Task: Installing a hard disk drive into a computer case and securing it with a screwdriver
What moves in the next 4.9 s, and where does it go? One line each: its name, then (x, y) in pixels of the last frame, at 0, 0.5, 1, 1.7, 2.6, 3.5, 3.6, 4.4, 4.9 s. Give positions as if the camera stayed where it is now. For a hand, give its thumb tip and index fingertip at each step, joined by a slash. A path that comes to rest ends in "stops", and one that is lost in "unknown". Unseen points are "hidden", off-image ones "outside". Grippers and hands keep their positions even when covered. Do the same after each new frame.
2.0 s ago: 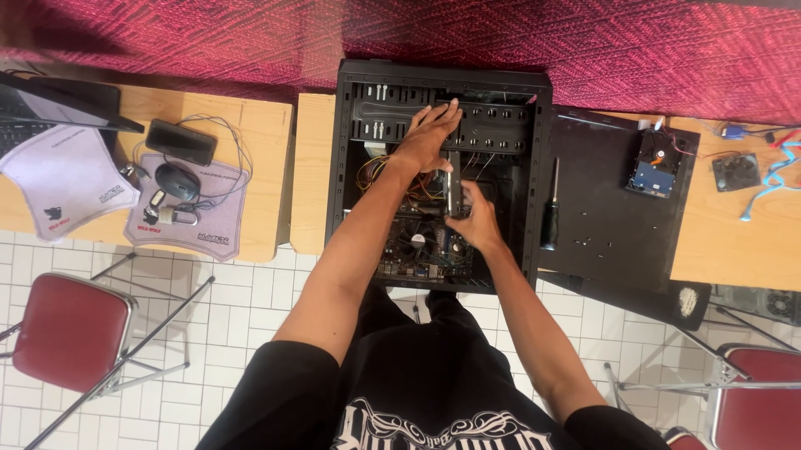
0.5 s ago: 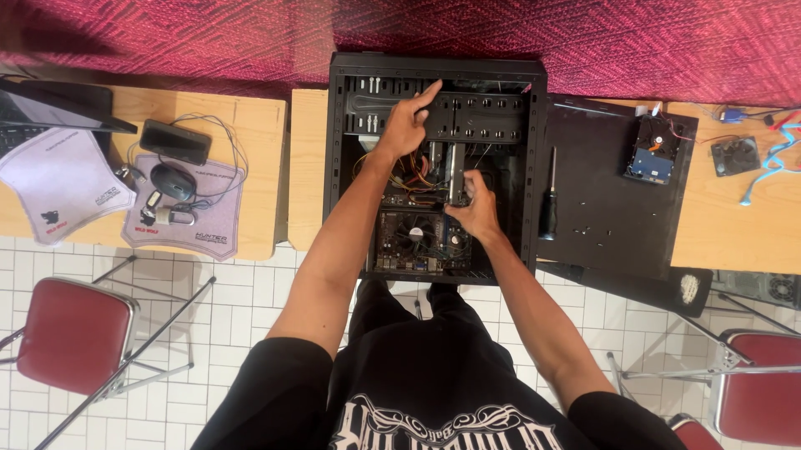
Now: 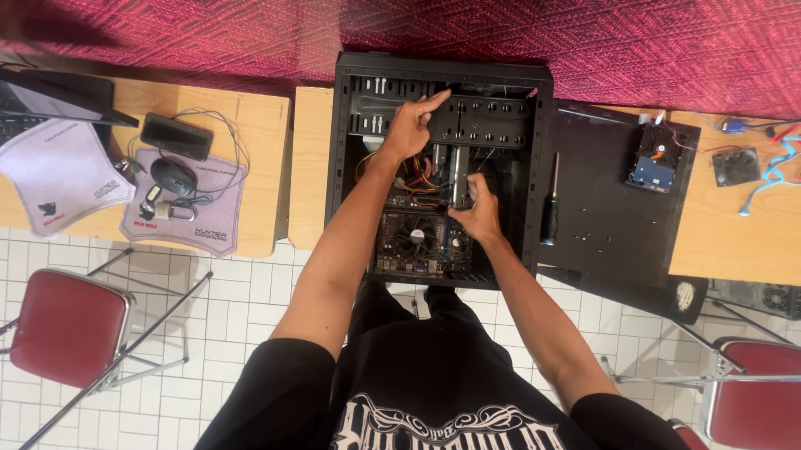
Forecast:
silver and black hard disk drive: (459, 176) (466, 175) (475, 191) (467, 178) (466, 158) stops
left hand: (427, 116)/(448, 90) (429, 118)/(451, 97) (430, 121)/(453, 100) (431, 121)/(454, 100) (445, 126)/(458, 96) (469, 166)/(470, 88) (471, 167)/(471, 88) (472, 166)/(472, 89) (470, 160)/(472, 95)
right hand: (449, 209)/(466, 181) (453, 213)/(468, 180) (463, 231)/(477, 200) (456, 217)/(471, 184) (455, 182)/(471, 149) (457, 174)/(474, 150) (458, 174)/(475, 151) (455, 172)/(477, 145) (455, 172)/(479, 142)

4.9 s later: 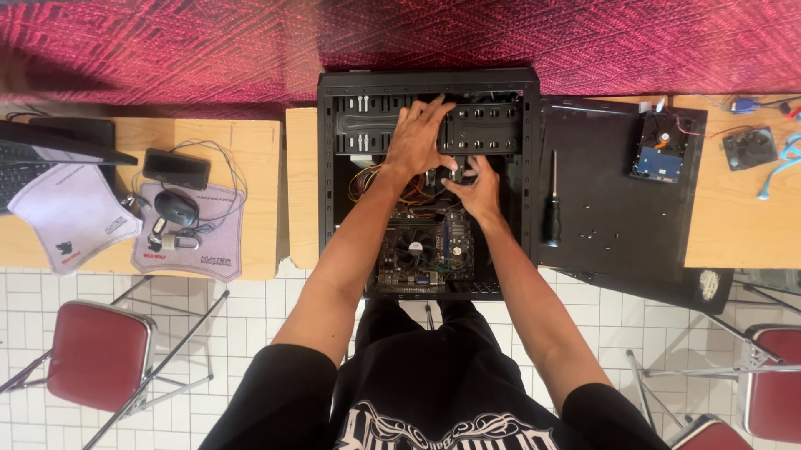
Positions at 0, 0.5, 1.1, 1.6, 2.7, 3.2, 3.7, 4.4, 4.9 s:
right hand: (446, 181)/(468, 148) (444, 187)/(467, 155) (584, 204)/(585, 198) (593, 215)/(598, 204) (602, 242)/(603, 238) (597, 241)/(606, 232) (594, 237)/(599, 229) (609, 232)/(610, 231) (602, 242)/(604, 240)

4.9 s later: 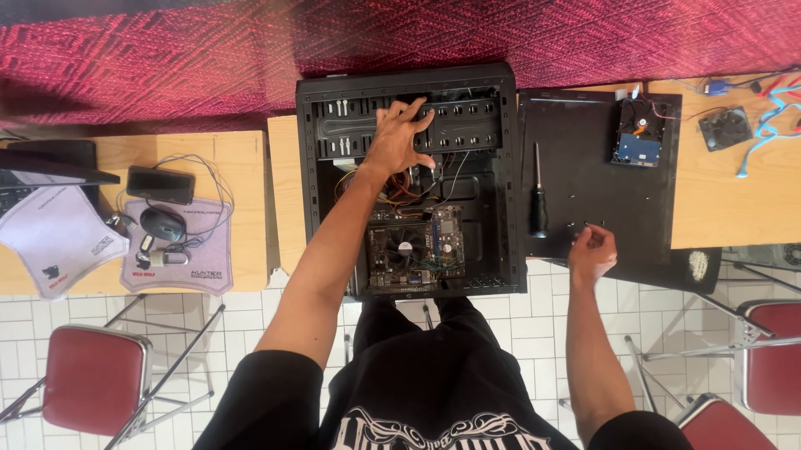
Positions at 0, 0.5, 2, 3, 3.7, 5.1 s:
screwdriver with black and green handle: (538, 193) (538, 193) (538, 193) (495, 243) (482, 264) (527, 234)
small metal screw: (587, 229) (586, 230) (435, 272) (419, 228) (424, 233) (504, 170)
left hand: (436, 170)/(434, 112) (432, 170)/(433, 112) (437, 280)/(433, 268) (427, 233)/(414, 218) (435, 245)/(423, 227) (444, 189)/(440, 123)
right hand: (587, 230)/(588, 227) (584, 232)/(586, 229) (538, 200)/(549, 195) (502, 267)/(498, 241) (494, 285)/(483, 262) (537, 244)/(524, 244)

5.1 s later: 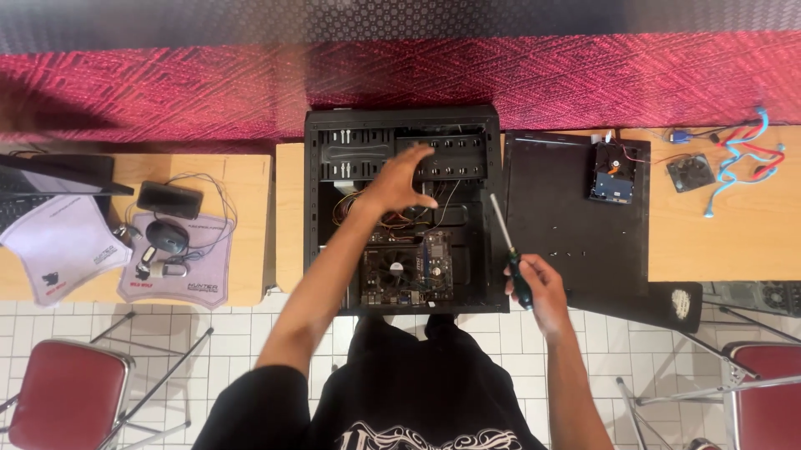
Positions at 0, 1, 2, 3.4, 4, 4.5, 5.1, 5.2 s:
screwdriver with black and green handle: (513, 254) (518, 241) (470, 187) hidden hidden hidden hidden hidden
left hand: (438, 209)/(435, 151) (434, 195)/(430, 133) (432, 194)/(435, 129) (432, 194)/(437, 143) (431, 195)/(442, 133) (432, 196)/(442, 131) stops
right hand: (522, 263)/(510, 263) (528, 250)/(519, 251) (481, 197)/(487, 188) (429, 138)/(436, 135) (438, 134)/(440, 133) (449, 146)/(466, 131) (443, 161)/(442, 136) (441, 147)/(448, 145)

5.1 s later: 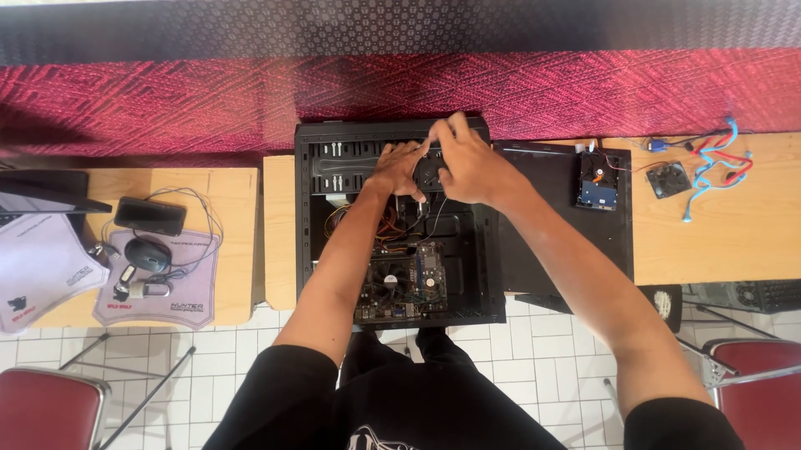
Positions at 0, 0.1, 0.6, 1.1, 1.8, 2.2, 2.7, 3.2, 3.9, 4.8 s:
right hand: (439, 174)/(437, 149) (436, 160)/(443, 157) (439, 167)/(447, 160) (432, 153)/(454, 137) (438, 152)/(448, 142) (429, 161)/(445, 139) (431, 151)/(435, 150) (431, 164)/(453, 151) (439, 172)/(452, 164) (433, 166)/(440, 153)

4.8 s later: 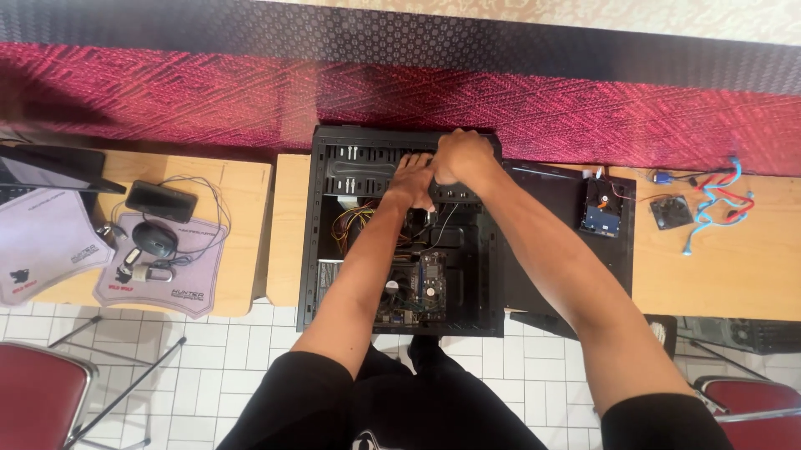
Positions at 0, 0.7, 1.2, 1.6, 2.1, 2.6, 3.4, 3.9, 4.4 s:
screwdriver with black and green handle: hidden hidden hidden (524, 189) (579, 273) (569, 281) (595, 305) (582, 286) (534, 289)
small metal screw: hidden hidden hidden hidden hidden hidden (577, 288) (541, 271) (491, 275)
left hand: (433, 213)/(438, 160) (432, 209)/(421, 153) (420, 206)/(415, 159) (426, 208)/(435, 169) (419, 204)/(443, 185) (426, 204)/(442, 181) (426, 204)/(439, 183) (510, 272)/(512, 252) (494, 278)/(492, 268)
right hand: (445, 176)/(453, 164) (450, 182)/(464, 160) (466, 192)/(483, 182) (541, 206)/(539, 205) (559, 273)/(564, 277) (553, 287)/(559, 280) (578, 292)/(578, 287) (546, 273)/(546, 267) (497, 285)/(490, 269)

